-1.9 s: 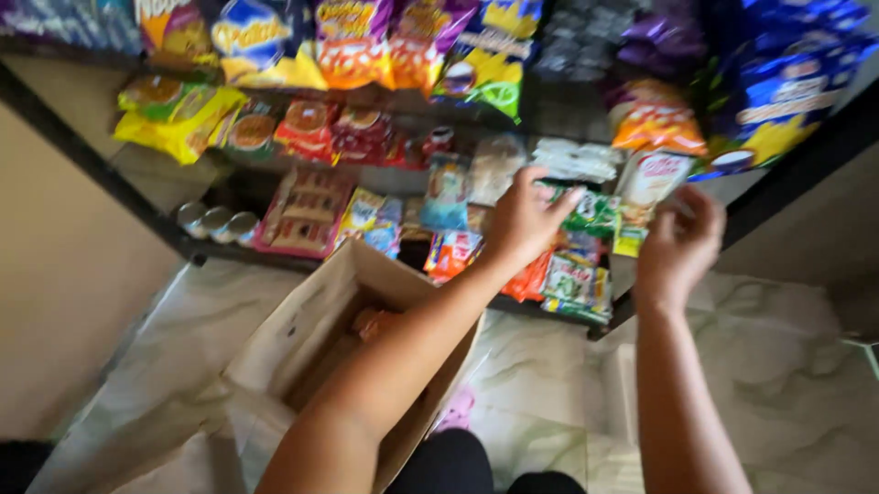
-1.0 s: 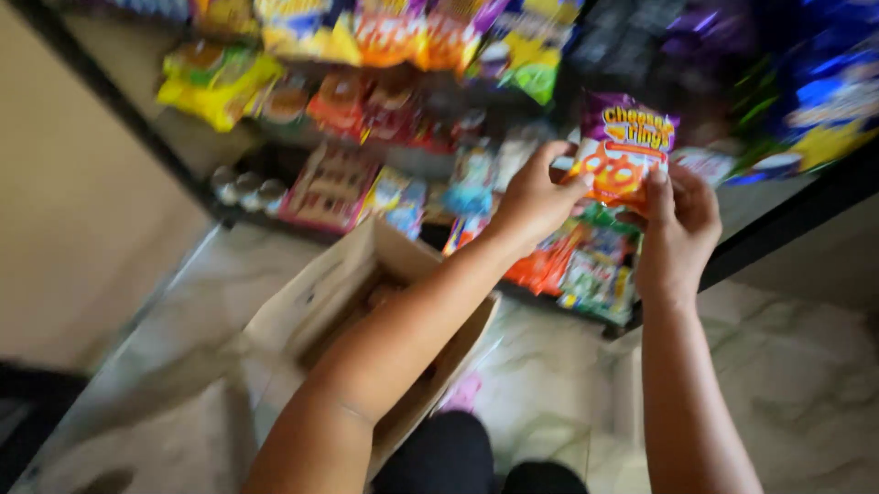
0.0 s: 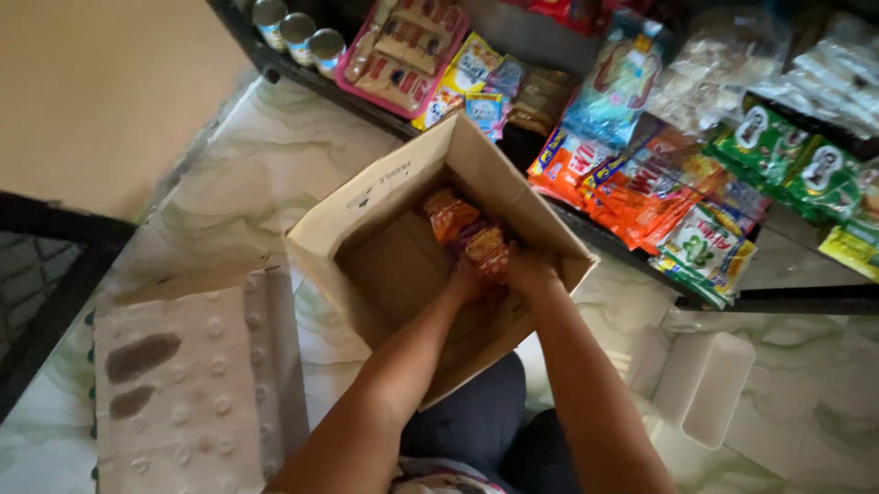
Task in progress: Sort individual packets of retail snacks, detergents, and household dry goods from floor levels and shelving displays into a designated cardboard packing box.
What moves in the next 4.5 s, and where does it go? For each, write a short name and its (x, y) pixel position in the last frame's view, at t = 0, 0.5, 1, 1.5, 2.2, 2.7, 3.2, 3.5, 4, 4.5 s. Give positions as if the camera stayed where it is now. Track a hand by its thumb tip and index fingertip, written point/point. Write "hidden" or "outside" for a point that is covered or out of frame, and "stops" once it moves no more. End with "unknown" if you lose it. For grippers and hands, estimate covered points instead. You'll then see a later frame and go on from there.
purple and orange Cheese Rings packet: (485, 250) (526, 284) stops
blue Fish Crackers packet: outside outside outside outside (537, 198) (487, 252) (408, 279) stops
blue Fish Crackers packet: outside outside outside outside outside outside outside outside outside (568, 152)
left hand: (496, 278)/(463, 241) (536, 228)/(529, 210) outside outside (514, 218)/(488, 193) (507, 272)/(488, 242) (493, 226)/(464, 206) (717, 16)/outside outside (554, 195)/(522, 154)
right hand: (509, 260)/(512, 249) (574, 219)/(573, 207) outside outside (570, 212)/(583, 184) (501, 274)/(506, 262) (535, 237)/(533, 221) (811, 92)/(819, 82) outside (614, 197)/(624, 174)

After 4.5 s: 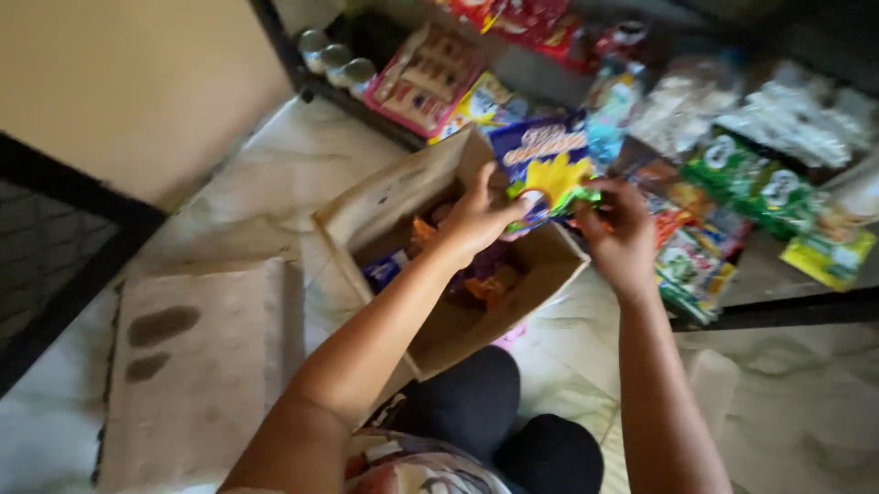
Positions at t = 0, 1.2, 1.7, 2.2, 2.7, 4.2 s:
blue Fish Crackers packet: (547, 167) (453, 231) (453, 231) (453, 231) hidden hidden
blue Fish Crackers packet: outside outside outside outside (646, 166) (488, 218)
left hand: (530, 201)/(508, 166) (514, 221)/(517, 213) outside outside (602, 195)/(584, 170) outside
right hand: (581, 207)/(590, 188) (567, 219)/(570, 199) outside outside (674, 237)/(688, 204) outside

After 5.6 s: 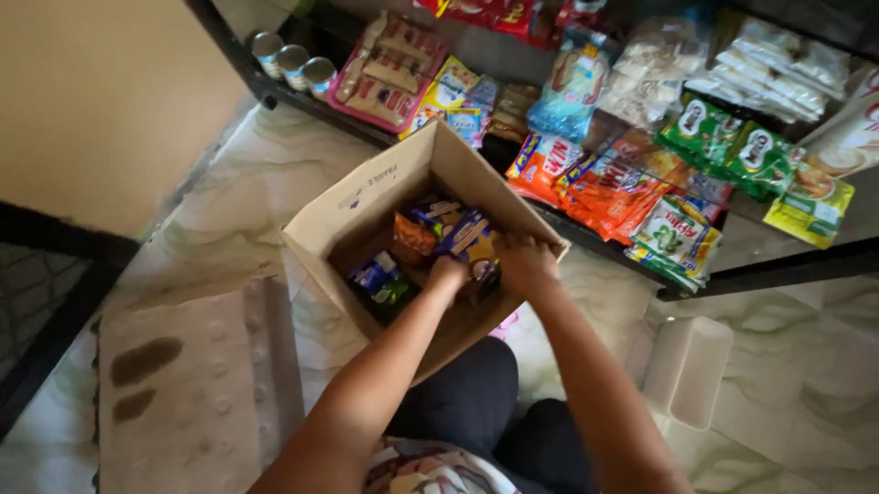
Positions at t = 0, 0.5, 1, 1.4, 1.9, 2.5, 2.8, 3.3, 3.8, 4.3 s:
blue Fish Crackers packet: (472, 247) (433, 227) (433, 227) (433, 227) (433, 227) (433, 227) (433, 227) (433, 227) (408, 220) (372, 261)
blue Fish Crackers packet: hidden outside outside outside outside (469, 231) (445, 232) (461, 251) (456, 247) (448, 241)
left hand: (469, 253)/(464, 257) (588, 202)/(591, 183) outside outside outside/(865, 59) (466, 224)/(464, 219) (450, 242)/(419, 227) (422, 227)/(406, 226) (406, 223)/(391, 213) (365, 244)/(368, 245)
right hand: (502, 262)/(496, 242) (641, 217)/(640, 192) outside outside outside (478, 235)/(485, 217) (454, 243)/(475, 223) (462, 262)/(485, 231) (476, 242)/(470, 231) (453, 242)/(473, 233)

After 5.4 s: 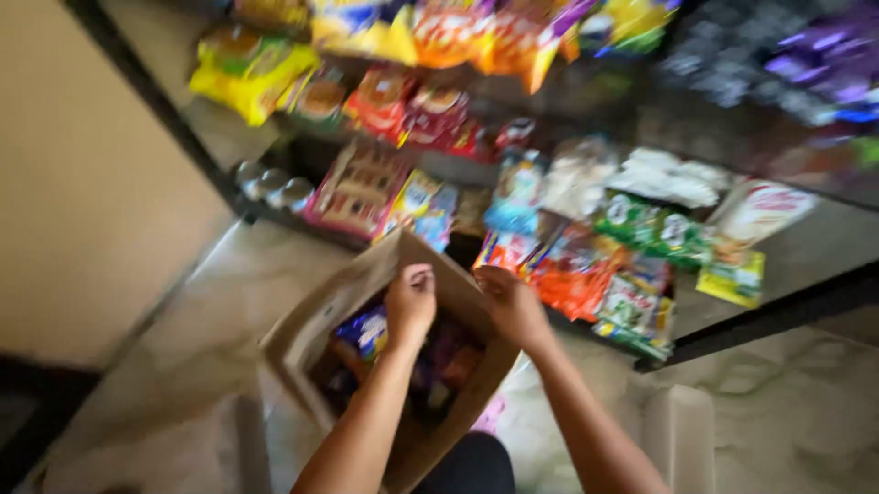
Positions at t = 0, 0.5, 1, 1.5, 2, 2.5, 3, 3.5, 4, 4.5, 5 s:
blue Fish Crackers packet: outside outside outside outside (497, 259) (419, 320) (455, 316) hidden hidden hidden hidden
blue Fish Crackers packet: hidden hidden hidden outside outside outside outside outside outside outside (735, 204)
left hand: (430, 273)/(426, 268) (853, 135)/(878, 107) outside/(871, 67) outside (483, 269)/(455, 244) (411, 330)/(410, 320) (451, 278)/(442, 277) outside outside outside (623, 154)/(618, 142)
right hand: (485, 285)/(482, 271) outside outside outside (523, 278)/(540, 258) (452, 317)/(444, 301) (477, 272)/(473, 258) outside outside outside (709, 199)/(702, 177)

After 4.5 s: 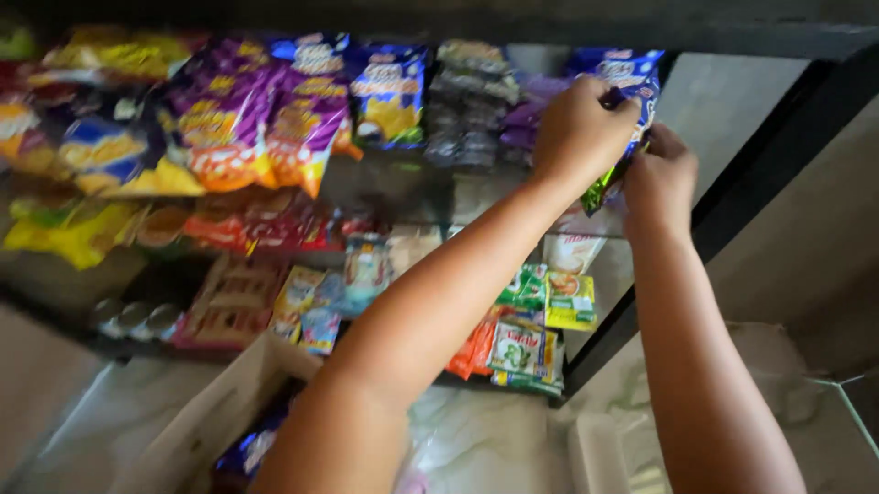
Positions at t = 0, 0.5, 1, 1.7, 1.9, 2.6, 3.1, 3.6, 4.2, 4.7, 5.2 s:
blue Fish Crackers packet: (625, 137) (345, 332) (273, 437) (275, 420) hidden hidden hidden hidden hidden hidden hidden
blue Fish Crackers packet: (615, 65) (615, 65) (615, 65) (615, 65) (615, 65) (645, 123) (668, 114) (653, 153) (320, 375) (303, 407) hidden
left hand: (636, 102)/(614, 104) (398, 257)/(397, 246) (278, 422)/(285, 424) (298, 433)/(297, 433) (342, 333)/(345, 327) (632, 79)/(635, 59) (645, 67)/(652, 57) (605, 122)/(594, 79) (315, 372)/(280, 357) (301, 418)/(290, 415) (290, 334)/(281, 323)
right hand: (635, 150)/(629, 127) (462, 285)/(464, 263) (319, 413)/(325, 398) (327, 396)/(324, 383) (404, 318)/(389, 295) (646, 133)/(655, 115) (671, 121)/(700, 111) (653, 203)/(691, 192) (342, 364)/(346, 353) (333, 398)/(340, 388) (335, 328)/(330, 322)

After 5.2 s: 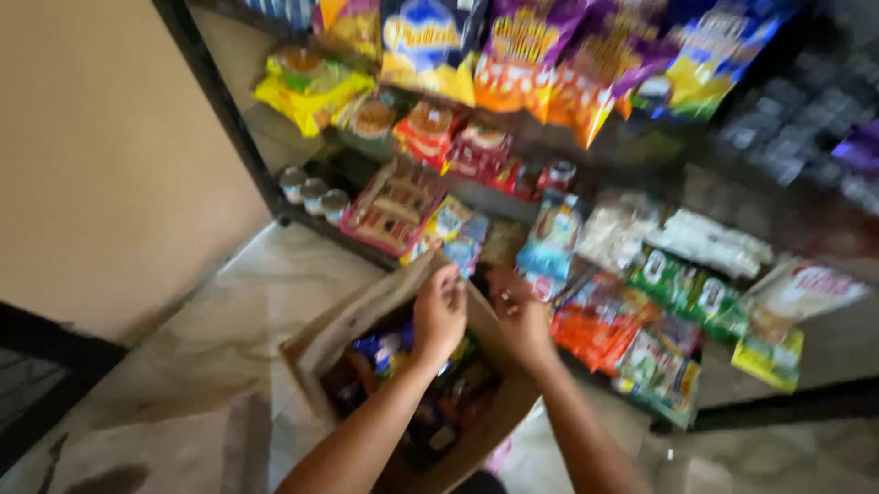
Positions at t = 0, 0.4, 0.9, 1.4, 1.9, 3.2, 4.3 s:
purple and orange Cheese Rings packet: (600, 75) (656, 62) (697, 191) (492, 311) (437, 345) (418, 339) hidden
purple and orange Cheese Rings packet: (636, 73) (636, 73) (636, 73) (636, 73) (636, 73) (636, 73) (680, 90)
left hand: (462, 285)/(455, 270) (622, 116)/(632, 58) (667, 210)/(635, 160) (488, 334)/(459, 293) (434, 355)/(420, 342) (421, 341)/(384, 324) (665, 128)/(641, 93)
right hand: (502, 296)/(499, 288) (659, 94)/(680, 101) (706, 229)/(723, 210) (508, 337)/(497, 319) (452, 353)/(459, 339) (438, 354)/(436, 334) (690, 156)/(700, 108)

